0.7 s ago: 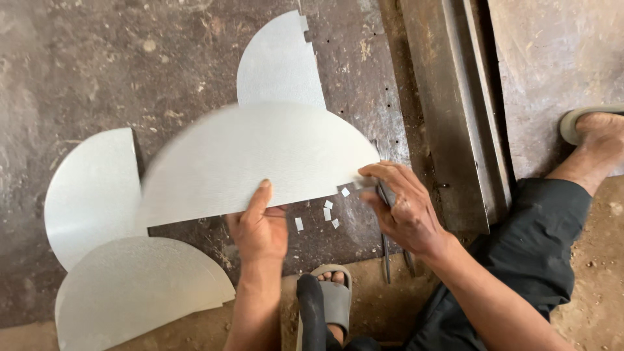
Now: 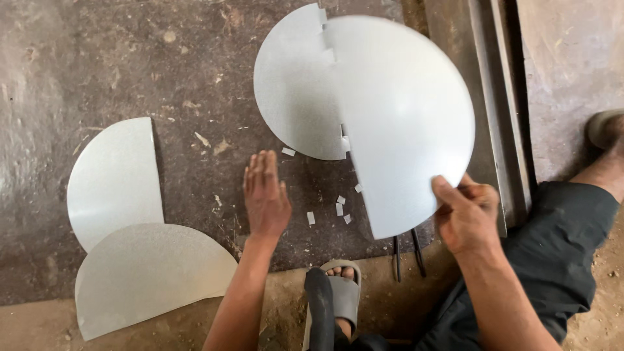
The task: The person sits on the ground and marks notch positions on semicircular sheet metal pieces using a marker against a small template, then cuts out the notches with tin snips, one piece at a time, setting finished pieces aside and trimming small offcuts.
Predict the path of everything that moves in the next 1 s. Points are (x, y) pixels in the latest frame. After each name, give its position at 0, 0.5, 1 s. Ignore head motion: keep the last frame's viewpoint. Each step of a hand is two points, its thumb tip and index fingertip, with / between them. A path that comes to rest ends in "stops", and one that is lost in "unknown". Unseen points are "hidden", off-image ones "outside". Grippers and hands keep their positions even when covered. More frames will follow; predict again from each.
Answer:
notched semicircular sheet metal piece: (402, 122) (388, 158) (302, 158)
left hand: (285, 180)/(275, 150) (323, 231)/(317, 205) (284, 224)/(270, 206)
right hand: (437, 180)/(437, 174) (427, 190)/(421, 184) (357, 150)/(359, 137)

